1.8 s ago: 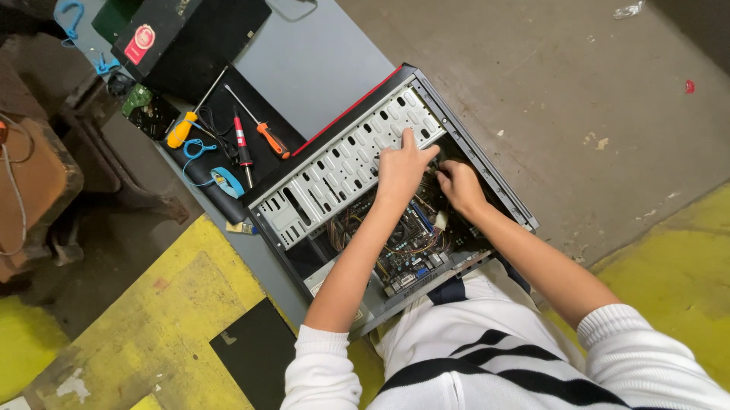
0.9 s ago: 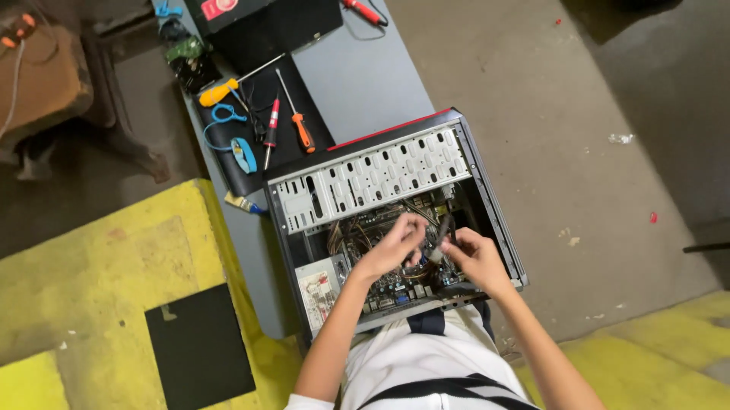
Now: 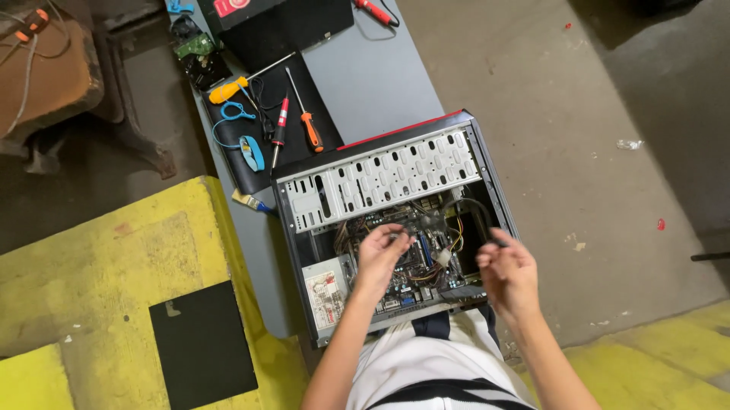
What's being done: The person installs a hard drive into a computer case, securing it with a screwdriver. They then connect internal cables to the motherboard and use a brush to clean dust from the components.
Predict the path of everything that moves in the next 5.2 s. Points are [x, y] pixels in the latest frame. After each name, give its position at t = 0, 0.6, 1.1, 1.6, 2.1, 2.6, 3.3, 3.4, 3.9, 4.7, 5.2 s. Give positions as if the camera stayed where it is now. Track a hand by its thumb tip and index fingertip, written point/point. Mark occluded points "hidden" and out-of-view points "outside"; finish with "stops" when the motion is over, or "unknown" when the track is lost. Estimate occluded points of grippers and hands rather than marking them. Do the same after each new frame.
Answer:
black coiled SATA cable: [454, 208] [471, 261] [451, 240] [447, 233] [445, 228] [436, 239] [432, 242] [432, 243] [432, 242] [445, 218] [449, 223]
left hand: [404, 239]/[400, 228] [426, 247]/[414, 247] [431, 227]/[428, 224] [434, 217]/[433, 204] [438, 210]/[441, 204] [431, 216]/[435, 210] [425, 219]/[428, 214] [423, 220]/[425, 216] [421, 223]/[422, 218] [437, 200]/[431, 196] [446, 209]/[450, 207]
right hand: [502, 248]/[494, 230] [534, 216]/[522, 208] [474, 217]/[473, 211] [465, 222]/[457, 222] [458, 227]/[458, 226] [440, 255]/[435, 247] [440, 257]/[436, 254] [441, 257]/[436, 254] [440, 256]/[434, 248] [457, 222]/[461, 221] [454, 214]/[457, 206]

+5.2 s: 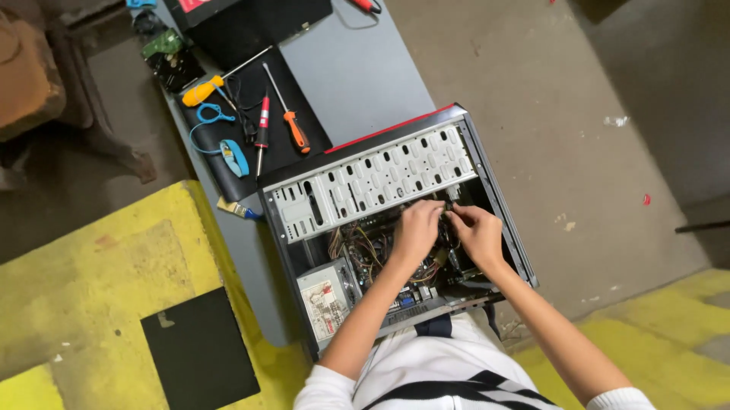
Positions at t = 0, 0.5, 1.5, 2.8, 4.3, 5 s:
left hand: [441, 210]/[445, 206] [440, 198]/[471, 183] [446, 191]/[454, 190] [447, 192]/[454, 191] [259, 240]/[253, 225] [315, 284]/[294, 278]
right hand: [449, 214]/[451, 205] [441, 225]/[448, 225] [455, 208]/[456, 206] [455, 207]/[456, 209] [459, 199]/[467, 204] [465, 202]/[476, 203]

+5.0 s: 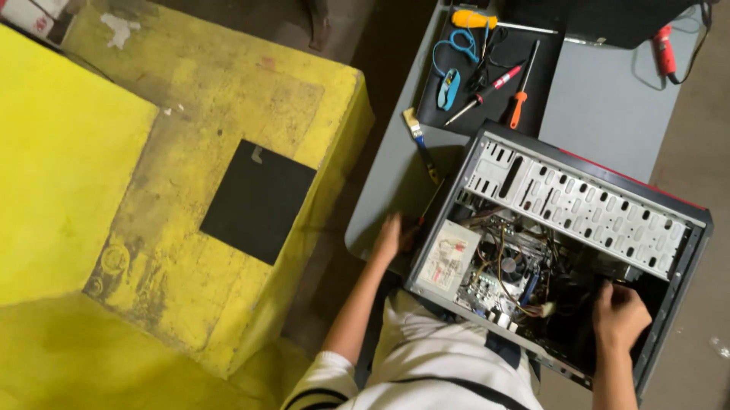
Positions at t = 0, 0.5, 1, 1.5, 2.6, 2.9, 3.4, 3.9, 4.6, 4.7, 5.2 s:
open desktop computer case: [559, 256] [559, 256] [559, 256] [548, 249] [541, 246] [537, 243] [513, 232] [508, 221] [520, 225] stops
black and orange handled screwdriver: [423, 219] [414, 212] [392, 177] [433, 164] [418, 128] [384, 146] [363, 162] [372, 137] [564, 296] [573, 296] [563, 286]
blue and yellow paintbrush: [420, 141] [420, 141] [420, 141] [420, 141] [415, 132] [386, 154] [367, 168] [385, 138] [526, 261] [530, 263] [508, 248]
left hand: [416, 228]/[399, 210] [412, 227]/[406, 217] [388, 194]/[389, 186] [460, 190]/[438, 173] [438, 149]/[411, 140] [403, 163]/[386, 155] [383, 175]/[369, 173] [406, 161]/[387, 157] [544, 325]/[549, 287] [554, 322]/[561, 279] [547, 316]/[546, 278]
right hand: [608, 280]/[612, 289] [664, 306]/[675, 301] [632, 295]/[688, 300] [636, 323]/[648, 334] [642, 297]/[656, 313] [640, 292]/[651, 310] [618, 279]/[627, 296] [599, 270]/[654, 275] [539, 290]/[525, 272] [551, 291]/[533, 272] [546, 277]/[523, 259]

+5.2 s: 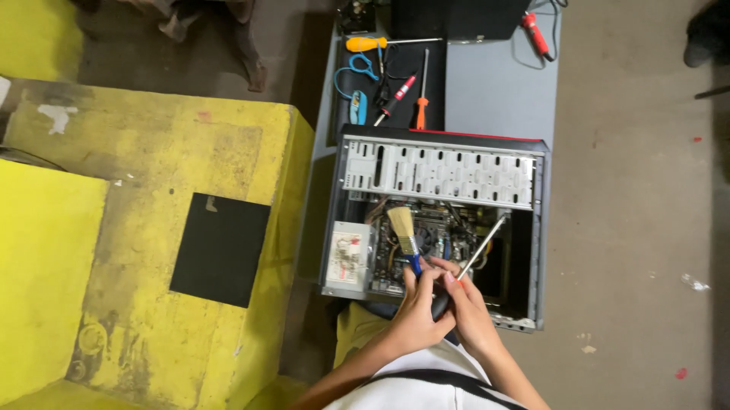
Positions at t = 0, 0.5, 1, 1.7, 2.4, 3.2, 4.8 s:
black and orange handled screwdriver: [459, 280] [373, 263] [294, 227] [321, 213] [328, 217] hidden hidden
blue and yellow paintbrush: [412, 255] [293, 238] [265, 240] [303, 231] [275, 228] [368, 186] [400, 173]
left hand: [452, 310]/[444, 276] [338, 275]/[335, 274] [299, 257]/[292, 260] [321, 238]/[316, 238] [288, 238]/[291, 233] [315, 246]/[312, 232] [329, 252]/[332, 222]
right hand: [447, 274]/[430, 261] [380, 254]/[370, 269] [321, 247]/[319, 230] [369, 253]/[369, 239] [380, 273]/[379, 254] [360, 187]/[359, 200] [390, 172]/[388, 176]

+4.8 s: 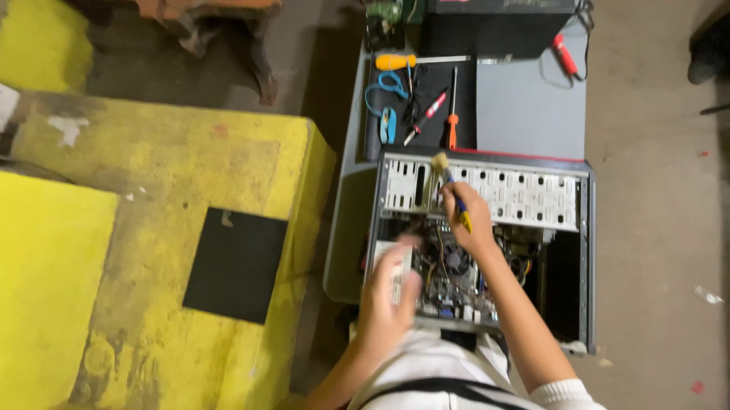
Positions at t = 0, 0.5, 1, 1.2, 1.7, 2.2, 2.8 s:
blue and yellow paintbrush: [453, 191] [455, 193] [456, 193] [456, 190] [457, 186] [440, 183] [444, 192]
right hand: [443, 190]/[440, 194] [445, 196]/[441, 197] [447, 192]/[441, 195] [448, 190]/[442, 194] [448, 186]/[441, 186] [436, 187]/[425, 184] [442, 201]/[438, 193]

